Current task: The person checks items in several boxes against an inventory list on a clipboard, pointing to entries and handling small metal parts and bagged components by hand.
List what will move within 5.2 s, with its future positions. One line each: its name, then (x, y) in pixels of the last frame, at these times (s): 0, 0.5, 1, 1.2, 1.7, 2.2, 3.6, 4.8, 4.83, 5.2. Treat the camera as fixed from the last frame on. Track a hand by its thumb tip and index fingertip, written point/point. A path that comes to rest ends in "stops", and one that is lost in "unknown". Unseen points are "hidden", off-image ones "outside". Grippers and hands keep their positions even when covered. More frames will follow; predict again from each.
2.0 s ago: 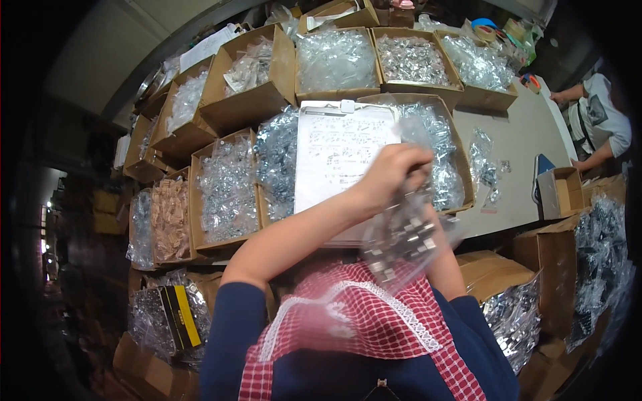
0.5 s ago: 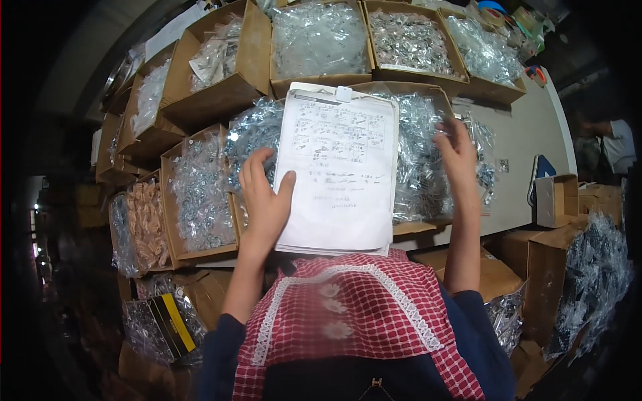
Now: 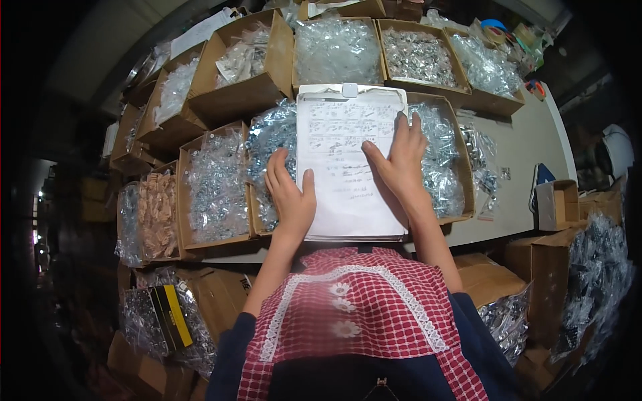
clipboard with handwritten sheets: (352, 163) (342, 168) (313, 180) (316, 178) (317, 174) stops
small clear bag of metal fittings: hidden hidden hidden hidden hidden hidden hidden (477, 98) (481, 101) (506, 144)
left hand: (309, 175)/(286, 152) (315, 186)/(295, 151) (313, 194)/(309, 168) (318, 193)/(316, 171) stops
right hand: (369, 148)/(405, 119) (351, 156)/(391, 115) (335, 162)/(361, 125) (401, 137)/(418, 115) (431, 141)/(443, 144) (453, 130)/(448, 133) (376, 99)/(378, 89) (492, 91)/(484, 93) (498, 95)/(490, 97) (502, 138)/(505, 137)

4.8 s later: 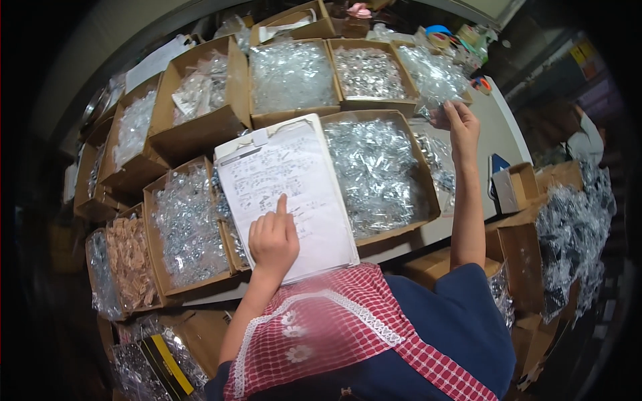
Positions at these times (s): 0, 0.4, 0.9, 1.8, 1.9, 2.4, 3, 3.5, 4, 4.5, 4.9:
clipboard with handwritten sheets: (286, 196) (285, 201) (281, 205) (284, 198) (281, 198) (289, 194) (282, 198) (281, 212) (288, 208) stops
small clear bag of metal fittings: (432, 110) (458, 144) hidden hidden hidden hidden hidden hidden hidden hidden hidden
small bag with metal ring clasp: hidden hidden hidden hidden hidden hidden (119, 157) (304, 195) (397, 188) (406, 199) (354, 222)
left hand: (288, 217)/(285, 197) (290, 216)/(285, 196) (292, 220)/(289, 205) (108, 199)/(108, 191) (90, 192)/(88, 185) (103, 155)/(105, 152) (107, 142)/(113, 144) (296, 173)/(306, 181) (247, 194)/(249, 183) (241, 238)/(226, 224) (247, 243)/(237, 232)
right hand: (449, 103)/(440, 105) (454, 139)/(456, 137) (344, 190)/(328, 174) (304, 233)/(300, 208) (305, 231)/(300, 208) (313, 226)/(311, 207) (304, 224)/(300, 206) (322, 222)/(324, 195) (411, 197)/(400, 179) (406, 195)/(407, 182) (337, 230)/(348, 208)

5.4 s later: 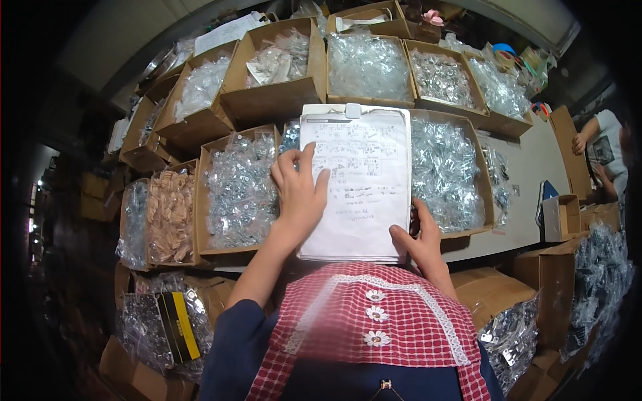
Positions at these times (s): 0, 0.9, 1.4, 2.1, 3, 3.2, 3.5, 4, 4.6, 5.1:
left hand: (324, 175)/(313, 149) (367, 157)/(366, 141) (391, 170)/(384, 144) (322, 176)/(310, 154) (341, 182)/(337, 158) (341, 188)/(335, 159) (351, 183)/(346, 156) (371, 185)/(369, 157) (388, 188)/(391, 157) (331, 190)/(336, 170)

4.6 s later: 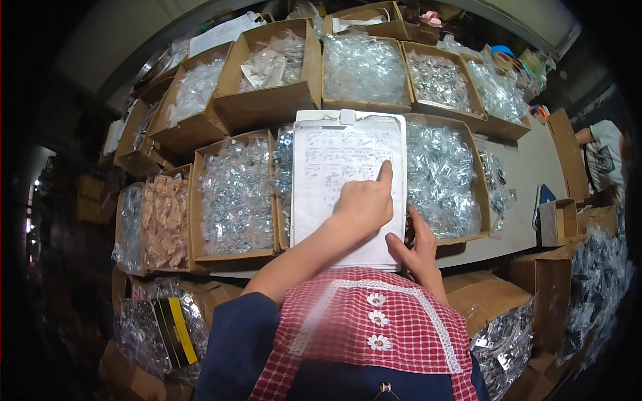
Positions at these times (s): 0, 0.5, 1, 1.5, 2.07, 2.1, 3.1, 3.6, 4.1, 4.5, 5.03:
clipboard with handwritten sheets: (349, 188) (350, 189) (349, 189) (348, 189) (349, 189) (348, 189) (349, 189) (352, 191) (277, 120) (211, 75) (230, 72)
small bag with metal ring clasp: (410, 233) (411, 231) (410, 232) (409, 232) (410, 232) (410, 232) (410, 231) (415, 226) (412, 223) (432, 228) (492, 239)
left hand: (384, 195)/(387, 163) (326, 197)/(331, 177) (304, 198)/(308, 180) (325, 201)/(333, 180) (341, 202)/(347, 182) (342, 204)/(349, 183) (291, 212)/(286, 206) (312, 227)/(301, 216) (221, 163)/(216, 158) (189, 99)/(185, 104) (206, 121)/(202, 105)
right hand: (388, 236)/(409, 206) (390, 237)/(411, 208) (390, 236)/(411, 208) (389, 235)/(410, 208) (389, 234)/(410, 208) (389, 234)/(409, 208) (389, 234)/(409, 208) (397, 237)/(417, 207) (404, 241)/(422, 211) (433, 234)/(443, 213) (484, 242)/(499, 230)

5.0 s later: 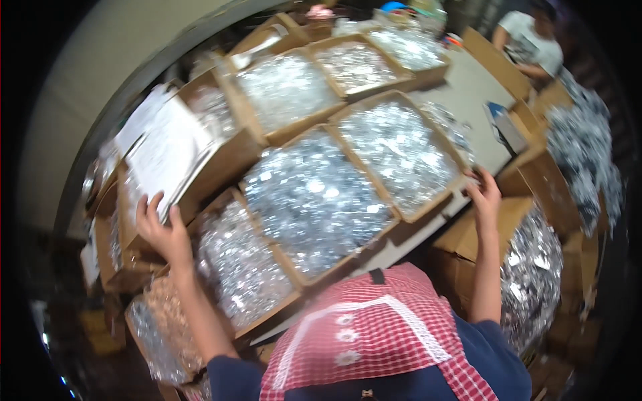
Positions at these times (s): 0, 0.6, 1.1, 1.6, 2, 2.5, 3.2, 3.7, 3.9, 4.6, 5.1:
clipboard with handwritten sheets: (169, 150) (169, 150) (169, 150) (162, 154) (155, 168) (324, 200) (329, 201) (335, 197) (335, 198) (333, 213) (332, 212)
empty small cardboard box: (517, 127) (517, 127) (517, 127) (517, 127) (517, 127) (517, 127) (518, 124) (428, 71) (405, 85) (396, 87) (396, 87)
large clear bag of metal hinges: (459, 140) (459, 140) (446, 118) (459, 118) (468, 119) stops
left hand: (171, 208)/(160, 195) (309, 187)/(294, 166) (349, 182)/(337, 169) (156, 188)/(172, 199) (156, 229)/(158, 222) (285, 260)/(275, 249) (252, 250)/(248, 244) (315, 191)/(295, 172) (315, 193)/(290, 168) (306, 203)/(275, 197) (304, 199)/(274, 195)
right hand: (469, 183)/(475, 166) (424, 148)/(436, 123) (450, 123)/(446, 115) (465, 112)/(456, 113) (463, 124)/(463, 110) (447, 157)/(440, 142) (508, 133)/(508, 125) (465, 115)/(457, 106) (446, 124)/(432, 113) (457, 152)/(448, 139) (465, 128)/(464, 114)

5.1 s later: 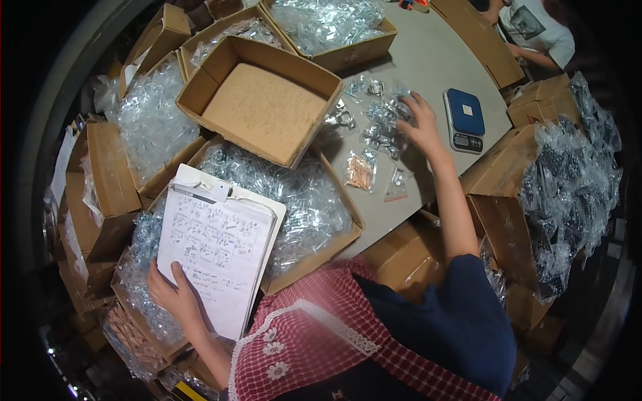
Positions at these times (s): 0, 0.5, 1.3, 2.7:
small clear bag of screws: (403, 103) (404, 98) (403, 106) (268, 236)
left hand: (173, 264)/(153, 260) (175, 265)/(154, 261) (212, 252)/(196, 233) (255, 243)/(252, 230)
right hand: (401, 123)/(403, 103) (367, 128)/(373, 120) (395, 99)/(402, 91) (292, 239)/(277, 200)

